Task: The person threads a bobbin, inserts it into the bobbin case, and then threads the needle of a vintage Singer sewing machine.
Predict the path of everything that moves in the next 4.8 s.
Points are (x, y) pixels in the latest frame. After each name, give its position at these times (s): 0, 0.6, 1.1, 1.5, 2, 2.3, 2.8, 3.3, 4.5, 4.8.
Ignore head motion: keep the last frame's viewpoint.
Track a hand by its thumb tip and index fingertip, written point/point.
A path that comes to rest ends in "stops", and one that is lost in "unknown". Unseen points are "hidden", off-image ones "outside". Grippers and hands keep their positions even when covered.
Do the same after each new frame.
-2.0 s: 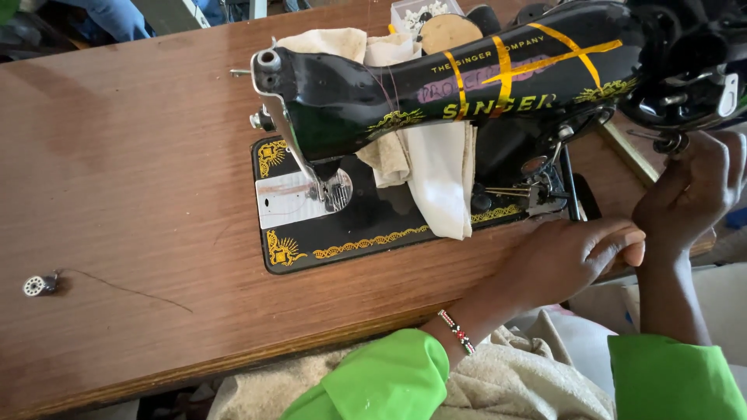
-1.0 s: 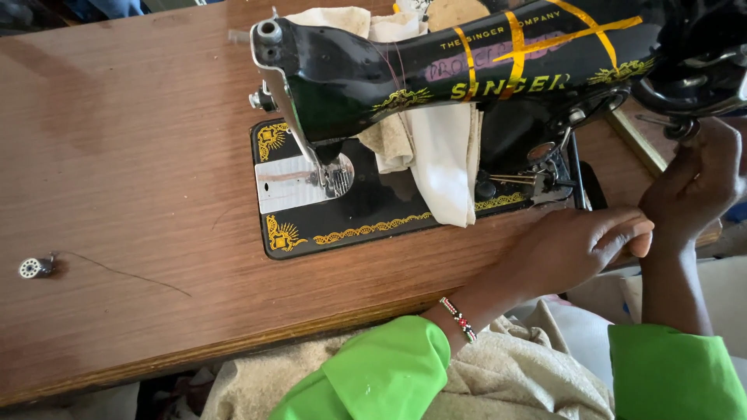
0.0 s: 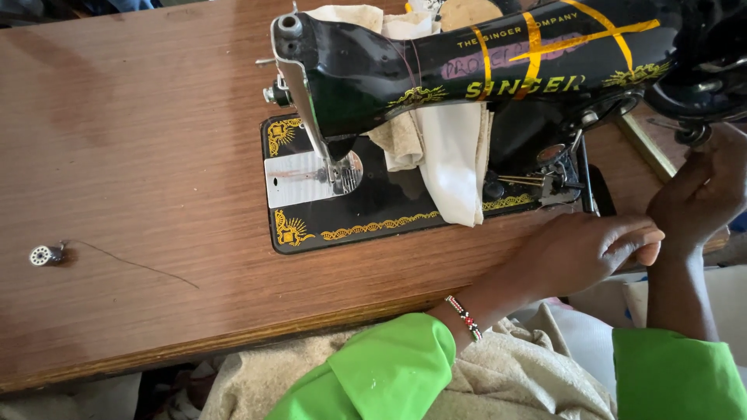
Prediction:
left hand: (643, 234)/(635, 262) (642, 235)/(635, 263) (639, 234)/(632, 262) (643, 234)/(631, 260) (641, 233)/(626, 262) (638, 233)/(627, 260) (638, 236)/(626, 262) (641, 237)/(625, 262) (637, 238)/(629, 265) (629, 246)/(624, 266)

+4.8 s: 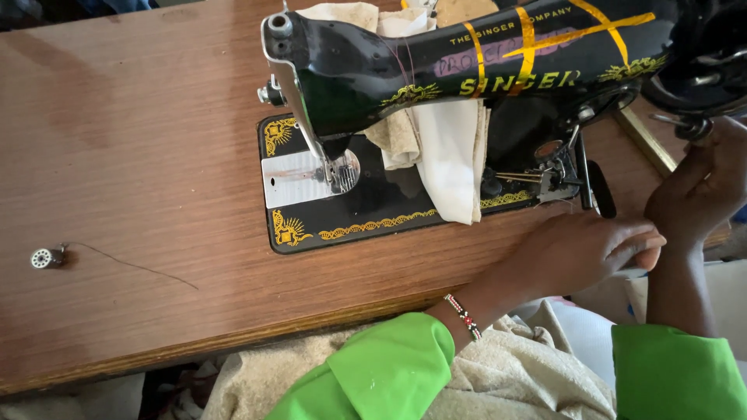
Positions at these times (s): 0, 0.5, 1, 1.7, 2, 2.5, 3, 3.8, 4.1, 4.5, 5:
metal bobbin with black thread: (693, 128) (696, 128) (697, 129) (699, 130) (697, 129) (698, 129) (700, 131) (701, 131) (668, 152) (433, 286) (241, 338)
thin metal screwdriver shaft: (673, 121) (679, 121) (678, 122) (679, 123) (677, 122) (678, 123) (679, 124) (681, 124) (645, 147) (414, 279) (350, 327)
left hand: (636, 245)/(631, 265) (641, 244)/(666, 242) (646, 252)/(640, 270) (650, 263)/(645, 273) (650, 265)/(645, 273) (644, 250)/(647, 270) (649, 252)/(647, 272) (659, 254)/(644, 276) (622, 255)/(618, 265) (428, 341)/(414, 279) (246, 354)/(240, 323)
right hand: (714, 146)/(685, 146) (708, 153)/(689, 153) (714, 148)/(695, 150) (711, 149)/(691, 160) (716, 150)/(689, 151) (714, 149)/(694, 150) (713, 152)/(693, 152) (718, 152)/(691, 158) (686, 170)/(664, 167) (463, 282)/(453, 274) (395, 354)/(389, 334)

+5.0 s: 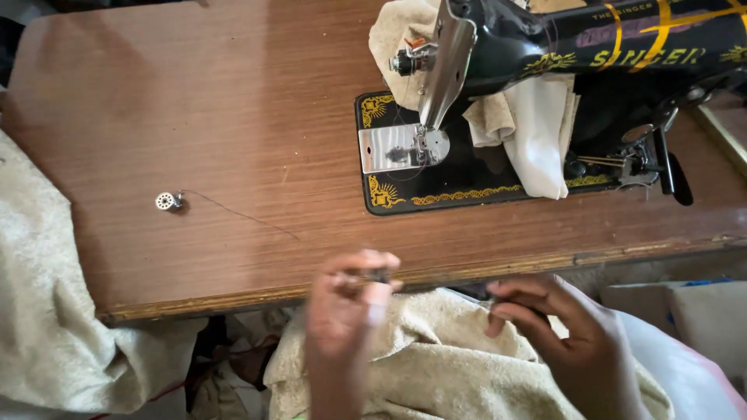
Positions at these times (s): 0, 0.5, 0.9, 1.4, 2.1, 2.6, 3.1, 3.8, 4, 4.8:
metal bobbin with black thread: (376, 276) (81, 297) (238, 295) (465, 292) (587, 282) outside outside outside outside outside
thin metal screwdriver shaft: (455, 283) (623, 276) (587, 287) (514, 310) (563, 276) outside outside (735, 128) (745, 130) outside
left hand: (381, 290)/(373, 264) (76, 330)/(70, 290) (139, 344)/(95, 293) (462, 307)/(465, 279) (601, 308)/(563, 210) outside/(745, 244) outside (727, 206)/outside (735, 202)/outside (741, 204)/outside
right hand: (502, 308)/(494, 291) (653, 285)/(645, 274) outside/(737, 290) (566, 314)/(550, 303) (614, 294)/(588, 296) outside outside outside outside outside

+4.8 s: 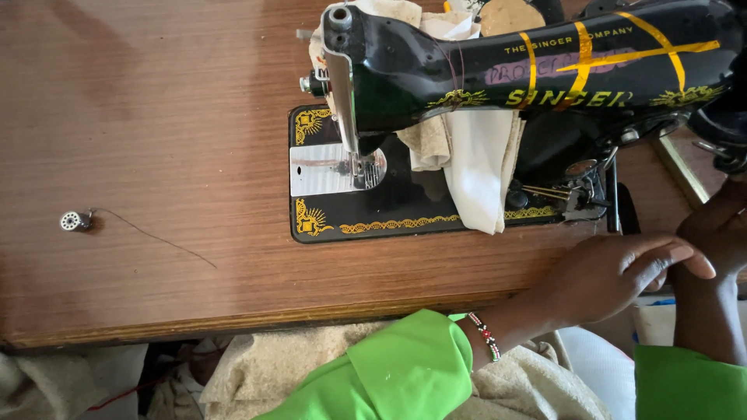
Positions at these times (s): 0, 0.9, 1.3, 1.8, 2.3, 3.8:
metal bobbin with black thread: (731, 161) (556, 245) (390, 325) (313, 369) (384, 362) (317, 365)
thin metal screwdriver shaft: (712, 150) (538, 237) (378, 307) (299, 356) (360, 358) (574, 209)
left hand: (676, 245)/(707, 275) (515, 278)/(504, 237) (355, 337)/(362, 314) (283, 373)/(283, 362) (155, 369)/(158, 360) (324, 374)/(330, 353)
right hand: (738, 197)/outside (588, 247)/(568, 252) (412, 324)/(418, 309) (333, 374)/(341, 364) (399, 372)/(399, 369) (580, 233)/(587, 233)

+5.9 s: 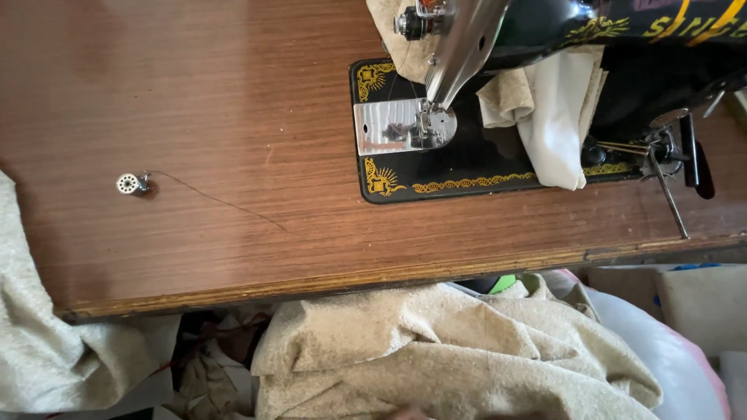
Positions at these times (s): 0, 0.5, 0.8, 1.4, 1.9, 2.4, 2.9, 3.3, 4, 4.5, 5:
metal bobbin with black thread: hidden (436, 349) (459, 366) (475, 355) (461, 357) (477, 336) (652, 220) (681, 172) (669, 165) stops
strand of black thread: hidden hidden hidden hidden hidden hidden hidden hidden hidden (501, 270) (470, 298)
left hand: (430, 399)/(440, 413) (425, 341)/(477, 321) (444, 349)/(488, 301) (467, 368)/(457, 370) (444, 332)/(445, 337) (467, 352)/(472, 351) (434, 323)/(451, 323) (419, 323)/(438, 326) (491, 339)/(482, 258) (450, 305)/(469, 306) (371, 263)/(395, 266)
right hand: (507, 402)/outside (498, 370)/(494, 331) (468, 373)/(455, 333) (476, 368)/(471, 336) (475, 364)/(462, 326) (480, 348)/(476, 316) (654, 247)/(657, 227) (680, 175)/(684, 162) (574, 264)/(538, 268) (536, 269)/(500, 267) (577, 333)/(562, 328)

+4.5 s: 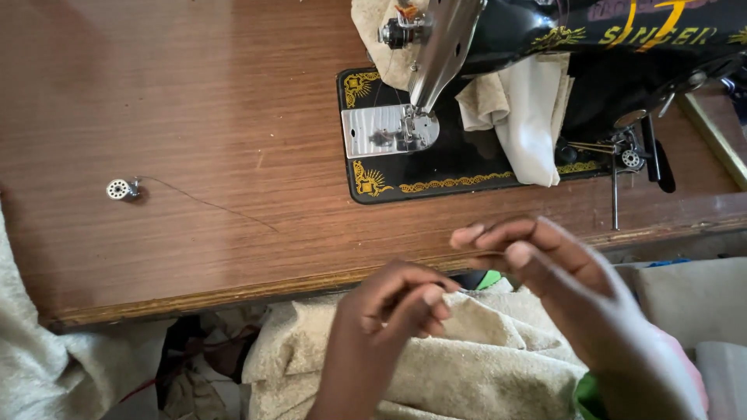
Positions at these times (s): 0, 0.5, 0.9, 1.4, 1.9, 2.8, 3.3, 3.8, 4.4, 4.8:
strand of black thread: (481, 255) (454, 287) (515, 293) (575, 299) hidden hidden hidden hidden hidden hidden
left hand: (435, 290)/(453, 292) (359, 252)/(382, 255) (439, 276)/(467, 247) (557, 319)/(567, 309) (528, 251)/(532, 241) (544, 249)/(548, 261) (559, 291)/(564, 313) (630, 419)/outside (340, 357)/(333, 280) (355, 379)/(381, 362)
right hand: (512, 253)/(480, 253) (556, 319)/(542, 316) (628, 289)/(604, 281) (598, 302)/(582, 297) (586, 264)/(583, 268) (559, 249)/(563, 269) (591, 271)/(604, 256) outside (565, 354)/(543, 356) (457, 376)/(433, 346)

